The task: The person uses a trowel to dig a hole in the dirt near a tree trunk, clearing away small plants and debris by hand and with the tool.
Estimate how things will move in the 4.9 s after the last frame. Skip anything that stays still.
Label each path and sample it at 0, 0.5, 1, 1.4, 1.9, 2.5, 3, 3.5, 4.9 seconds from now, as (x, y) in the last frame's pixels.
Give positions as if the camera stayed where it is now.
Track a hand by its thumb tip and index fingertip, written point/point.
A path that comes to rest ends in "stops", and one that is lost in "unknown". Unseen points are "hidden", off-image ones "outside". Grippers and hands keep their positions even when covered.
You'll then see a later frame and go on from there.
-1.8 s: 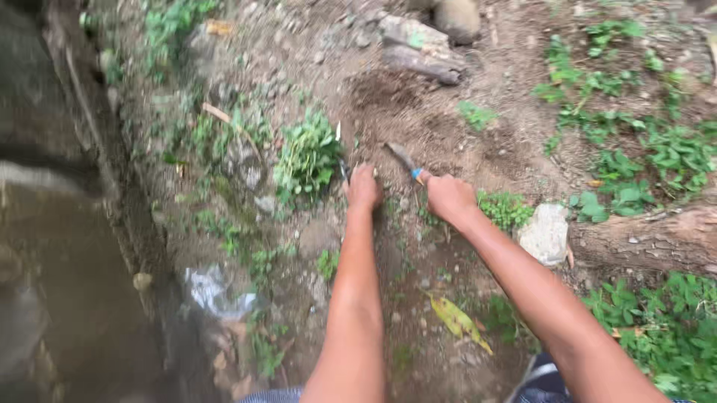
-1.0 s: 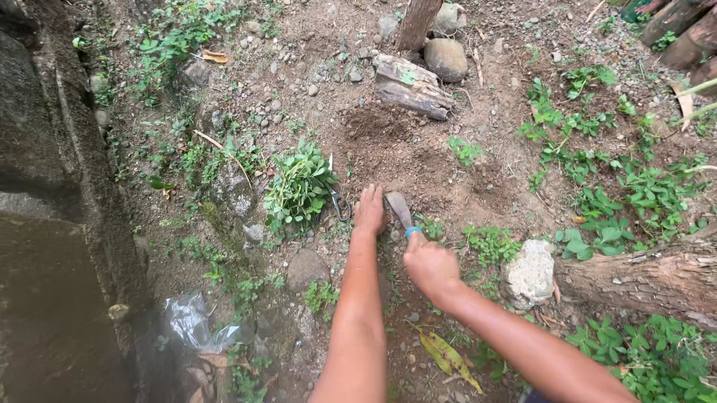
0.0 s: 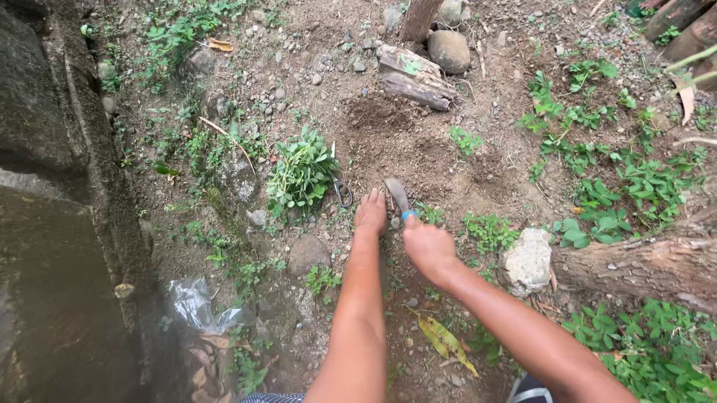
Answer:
trowel with wooden handle and blue collar: (404, 209) (421, 210) (401, 204) (409, 208) (401, 194) (421, 213) (418, 201) (409, 215) (413, 194)
left hand: (379, 212)/(380, 195) (373, 212)/(373, 202) (368, 193)/(371, 179) (369, 201)/(371, 181) (370, 214)/(373, 196) (384, 188)/(382, 171) (374, 191)/(376, 182) (379, 195)/(384, 181) (348, 194)/(345, 188)
right hand: (413, 229)/(417, 229) (440, 222)/(438, 219) (414, 228)/(413, 213) (430, 226)/(429, 221) (414, 223)/(414, 213) (434, 228)/(435, 220) (441, 219)/(428, 206) (427, 242)/(421, 225) (439, 218)/(421, 211)

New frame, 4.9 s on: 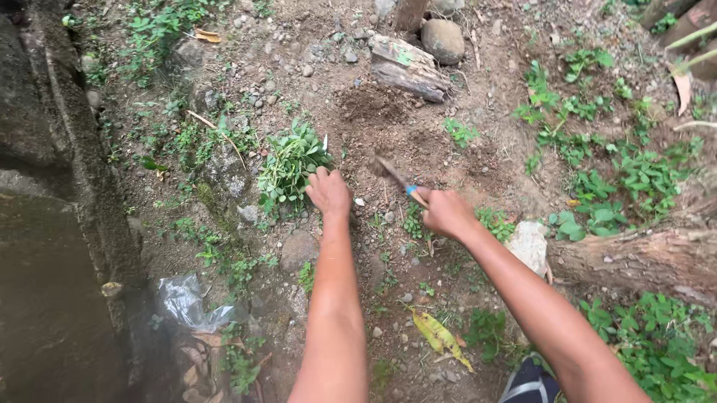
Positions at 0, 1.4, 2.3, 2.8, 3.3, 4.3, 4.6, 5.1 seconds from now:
trowel with wooden handle and blue collar: (408, 187) (403, 189) (420, 194) (409, 206) (407, 207) (409, 203) (437, 178) (438, 172)
left hand: (341, 186)/(338, 181) (371, 200)/(365, 176) (385, 210)/(372, 182) (369, 208)/(367, 183) (373, 212)/(370, 184) (369, 198)/(370, 170) (379, 171)/(379, 151) (395, 176)/(387, 168)
right hand: (433, 212)/(415, 204) (414, 214)/(409, 198) (438, 214)/(437, 200) (423, 224)/(417, 211) (419, 224)/(422, 222) (430, 230)/(420, 211) (456, 204)/(453, 183) (456, 197)/(457, 177)

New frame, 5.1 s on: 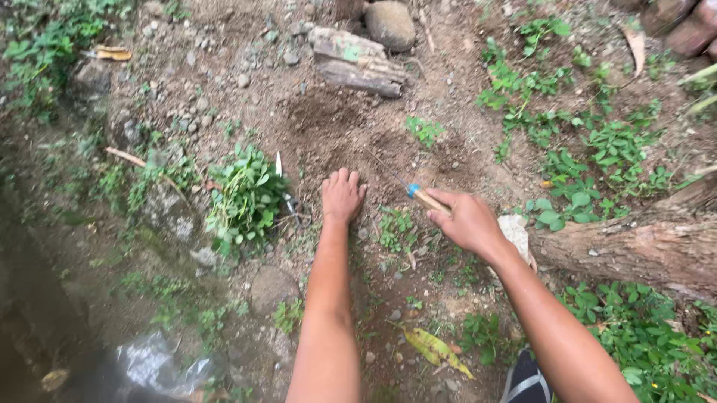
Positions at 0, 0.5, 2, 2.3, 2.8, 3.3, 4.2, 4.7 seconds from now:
trowel with wooden handle and blue collar: (409, 188) (397, 213) (380, 226) (378, 224) (389, 207) (378, 212) (375, 225) (378, 218)
left hand: (365, 187)/(355, 179) (361, 211)/(350, 205) (349, 215)/(334, 190) (348, 218)/(333, 192) (353, 215)/(337, 188) (353, 214)/(334, 187) (346, 213)/(330, 188) (345, 212)/(333, 190)
right hand: (432, 214)/(430, 191) (431, 231)/(411, 220) (396, 237)/(401, 231) (398, 247)/(397, 235) (405, 225)/(406, 213) (405, 233)/(395, 218) (397, 248)/(392, 231) (402, 235)/(392, 223)

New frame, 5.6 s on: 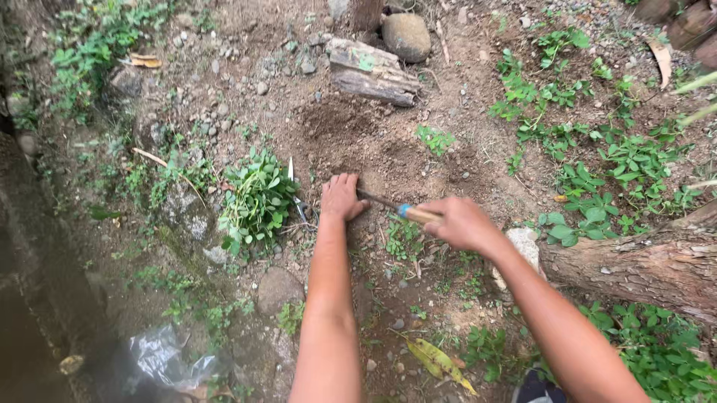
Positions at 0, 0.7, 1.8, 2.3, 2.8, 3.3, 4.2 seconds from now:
trowel with wooden handle and blue collar: (400, 208) (432, 205) (402, 216) (382, 229) (388, 226) (387, 220) (389, 216)
left hand: (369, 201)/(355, 172) (367, 203)/(365, 192) (352, 222)/(339, 193) (351, 222)/(337, 194) (357, 225)/(343, 198) (350, 226)/(337, 198) (350, 219)/(336, 192)
right hand: (428, 228)/(415, 213) (465, 233)/(449, 210) (419, 233)/(416, 224) (407, 254)/(397, 238) (394, 253)/(398, 243) (409, 230)/(403, 227) (411, 233)/(397, 222)

